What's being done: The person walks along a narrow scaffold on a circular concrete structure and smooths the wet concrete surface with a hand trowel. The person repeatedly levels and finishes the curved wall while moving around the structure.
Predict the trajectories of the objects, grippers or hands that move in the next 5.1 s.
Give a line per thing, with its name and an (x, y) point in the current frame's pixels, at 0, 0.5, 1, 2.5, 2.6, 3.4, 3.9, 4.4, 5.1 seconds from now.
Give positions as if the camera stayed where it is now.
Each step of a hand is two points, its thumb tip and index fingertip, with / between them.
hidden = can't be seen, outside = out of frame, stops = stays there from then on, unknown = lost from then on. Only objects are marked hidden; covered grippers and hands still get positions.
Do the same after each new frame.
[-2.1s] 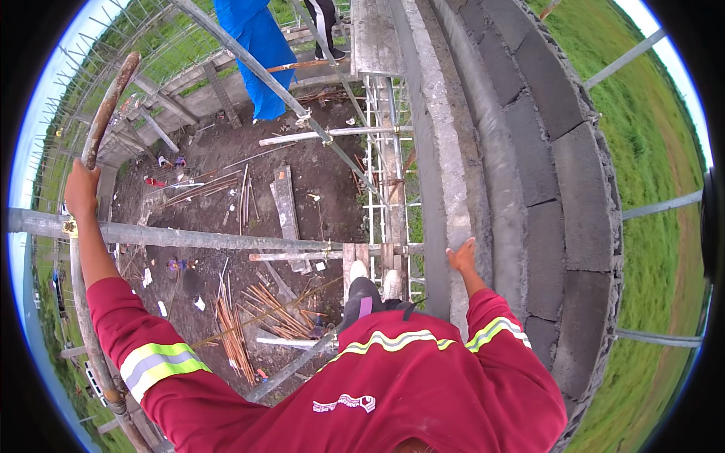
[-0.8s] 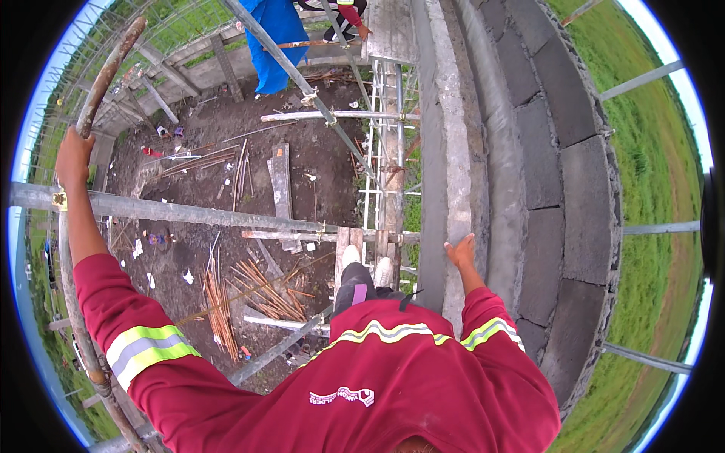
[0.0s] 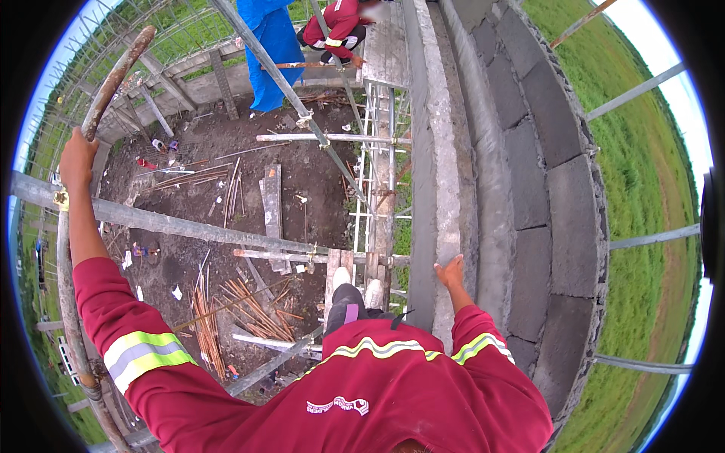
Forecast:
left hand: (89, 139)/(79, 136) (91, 139)/(80, 137) (90, 140)/(80, 136) (92, 139)/(80, 136) (92, 139)/(80, 136) (95, 143)/(82, 138) (94, 145)/(82, 142) (129, 153)/(109, 141) (376, 211)/(377, 218)
right hand: (434, 266)/(462, 255) (435, 266)/(463, 255) (435, 266)/(463, 256) (436, 267)/(463, 255) (435, 267)/(463, 255) (436, 269)/(463, 257) (435, 269)/(463, 259) (434, 232)/(462, 217) (437, 240)/(469, 225)

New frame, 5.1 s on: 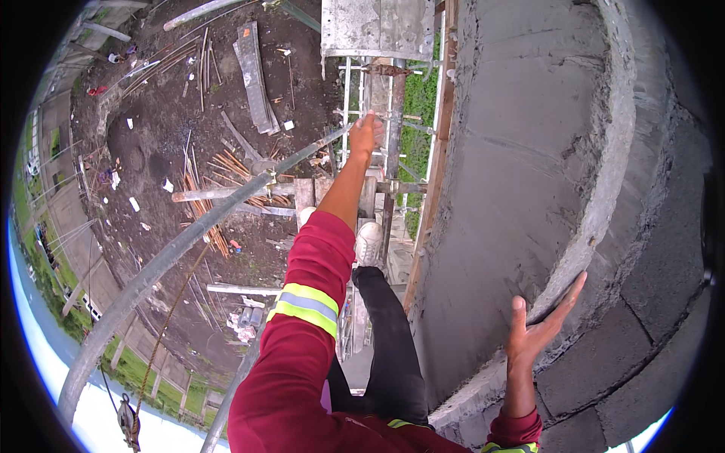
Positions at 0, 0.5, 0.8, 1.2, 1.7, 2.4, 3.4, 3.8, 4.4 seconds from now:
perforated metal scaffold plank: (377, 27) (377, 27) (365, 85) (367, 81) (377, 28) (357, 69) (315, 86) stops
left hand: (372, 110)/(375, 117) (325, 106)/(311, 108) (317, 99)/(299, 103) (324, 98)/(314, 106) (335, 123)/(325, 124) (323, 219)/(318, 209) (257, 241)/(233, 232) (176, 277)/(173, 269) (384, 253)/(375, 250)
right hand: (516, 297)/(586, 276) (516, 315)/(579, 304) (516, 305)/(577, 295) (515, 305)/(578, 296) (508, 303)/(572, 282) (586, 307)/(655, 269) (569, 287)/(641, 261) (558, 282)/(634, 260) (580, 284)/(638, 262)

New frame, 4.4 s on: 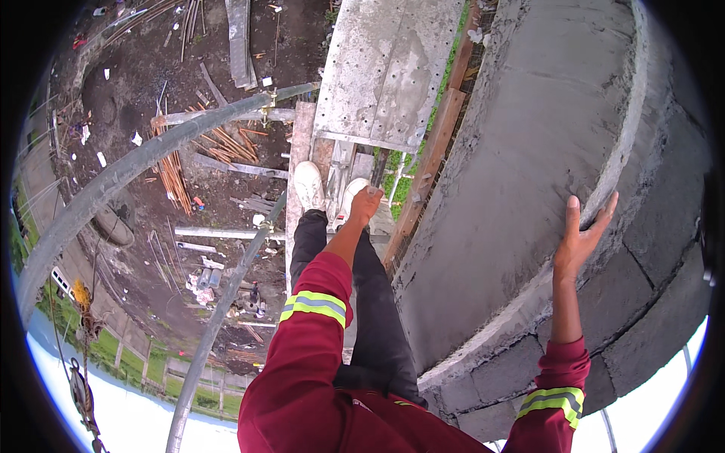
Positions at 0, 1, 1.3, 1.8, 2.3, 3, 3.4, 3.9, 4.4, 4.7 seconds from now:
perforated metal scaffold plank: (387, 70) (371, 86) (352, 83) (374, 10) stops
bucket of mortar: (111, 224) (111, 224) (111, 224) (111, 224) (177, 275) (232, 330) (291, 385) (283, 429) (272, 417) (297, 413)
hoist rope with yellow frayed knot and hook: (82, 294) (82, 294) (82, 294) (82, 294) (82, 294) (82, 294) (173, 392) (178, 442) outside outside
left hand: (381, 191)/(370, 189) (316, 152)/(307, 156) (287, 150)/(278, 153) (270, 223)/(263, 224) (169, 257)/(179, 248) (238, 285)/(255, 288) (267, 324)/(284, 326) (243, 361)/(263, 362) (229, 343)/(246, 350) (228, 335)/(247, 346)
right hand: (575, 196)/(614, 195) (593, 213)/(611, 198) (582, 206)/(610, 194) (565, 189)/(600, 184) (555, 174)/(594, 170) (503, 203)/(570, 196) (220, 344)/(216, 324) (206, 324)/(197, 306) (520, 232)/(563, 220) (496, 229)/(542, 226)

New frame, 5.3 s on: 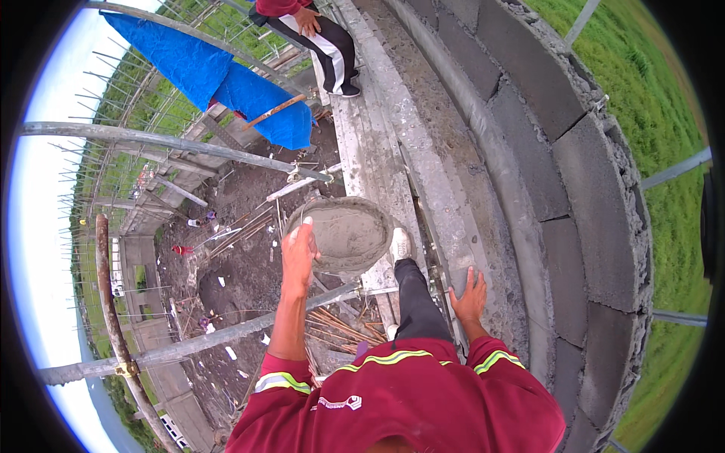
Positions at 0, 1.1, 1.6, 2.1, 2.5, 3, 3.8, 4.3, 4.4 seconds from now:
bucket of mortar: (342, 234) (395, 67) (392, 65) (391, 62) (394, 67) (395, 66) (391, 61) (400, 59) (403, 59)
left hand: (308, 221)/(307, 241) (387, 43)/(373, 60) (380, 46)/(379, 63) (377, 48)/(383, 55) (371, 48)/(381, 51) (374, 43)/(380, 50) (375, 51)/(380, 58) (391, 39)/(386, 48) (396, 38)/(389, 46)
right hand: (453, 290)/(473, 268) (438, 273)/(471, 250) (430, 242)/(464, 226) (431, 243)/(464, 226) (426, 243)/(460, 228) (516, 74)/(532, 65) (530, 57)/(570, 44) (526, 47)/(568, 48) (526, 47)/(568, 49)

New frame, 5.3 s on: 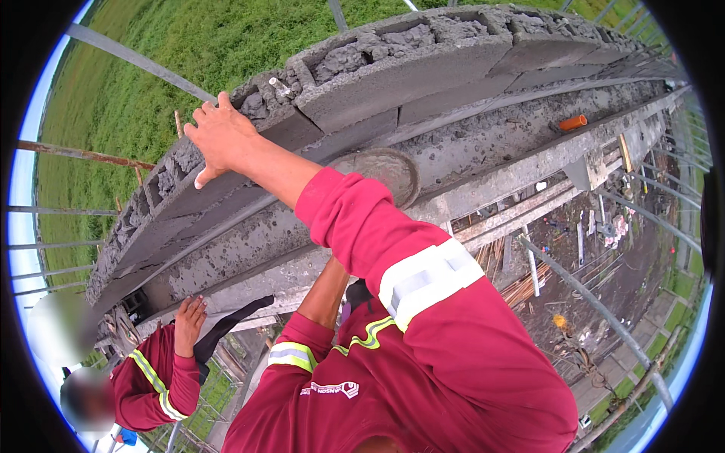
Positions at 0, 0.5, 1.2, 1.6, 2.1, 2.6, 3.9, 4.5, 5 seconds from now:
bucket of mortar: (379, 178) (395, 176) (378, 186) (375, 194) stops
left hand: (361, 206)/(363, 197) (407, 184)/(402, 181) (369, 206)/(362, 199) (193, 207)/(189, 194) (322, 293)/(314, 289) outside outside outside outside
right hand: (202, 185)/(196, 127) (205, 182)/(198, 126) (210, 175)/(198, 116) (210, 172)/(201, 114) (210, 161)/(200, 107) (209, 140)/(202, 91) (292, 294)/(296, 275) (242, 359)/(252, 347) (225, 429)/(228, 424)

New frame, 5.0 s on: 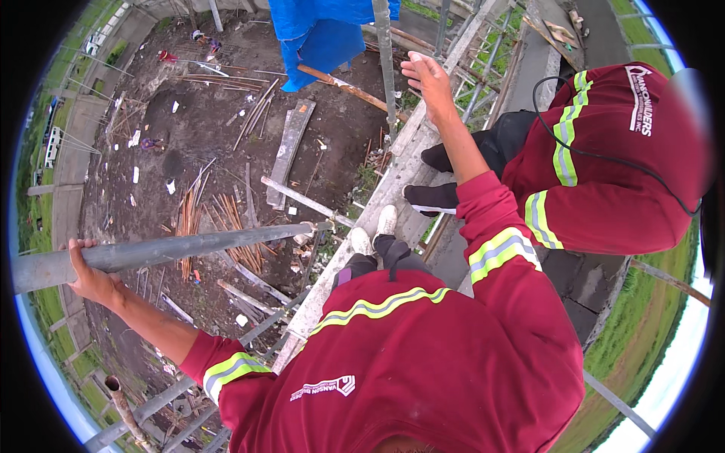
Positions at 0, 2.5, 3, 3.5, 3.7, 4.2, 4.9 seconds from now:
right hand: (415, 56)/(409, 55) outside outside outside outside (132, 213)/(137, 198) (158, 312)/(145, 282)

